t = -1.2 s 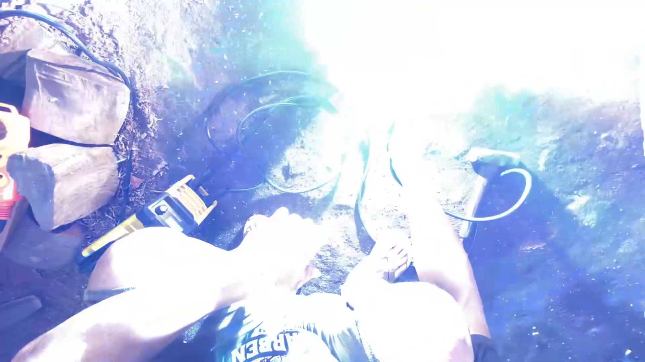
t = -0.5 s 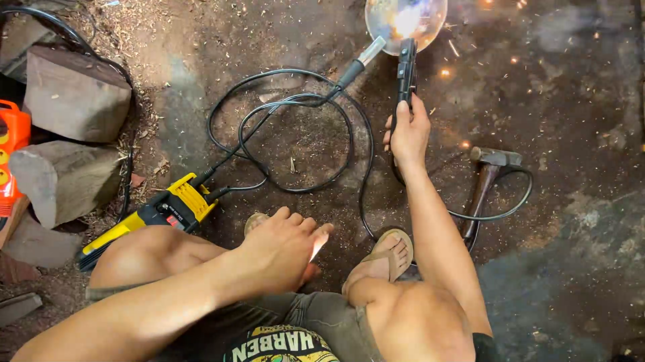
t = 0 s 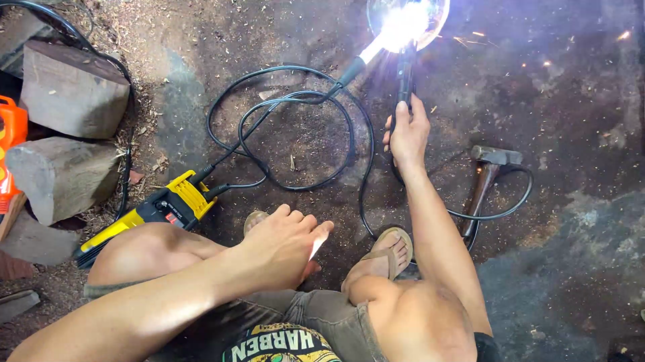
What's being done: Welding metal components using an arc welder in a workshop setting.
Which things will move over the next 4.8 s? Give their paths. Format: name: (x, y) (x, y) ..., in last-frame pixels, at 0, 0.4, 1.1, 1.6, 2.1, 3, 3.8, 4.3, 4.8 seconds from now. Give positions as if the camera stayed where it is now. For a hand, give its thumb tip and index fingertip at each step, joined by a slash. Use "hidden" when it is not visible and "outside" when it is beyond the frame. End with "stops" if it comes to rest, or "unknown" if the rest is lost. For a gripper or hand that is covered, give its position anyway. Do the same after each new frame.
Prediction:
black welding electrode holder with cable: (405, 78) (406, 78) (407, 78) (408, 76) (407, 75) (478, 134) (626, 159) (637, 215) hidden
left hand: (314, 272)/(328, 224) (315, 271)/(329, 224) (317, 273)/(330, 224) (317, 271)/(330, 223) (318, 271)/(330, 222) (308, 275)/(330, 226) (306, 276)/(327, 230) (332, 300)/(347, 265) (328, 302)/(338, 275)
right hand: (402, 103)/(404, 92) (402, 102)/(405, 90) (402, 101)/(405, 90) (404, 99)/(406, 88) (403, 98)/(404, 87) (449, 159)/(457, 138) (606, 189)/outside (598, 185)/(644, 168) (587, 74)/(631, 47)

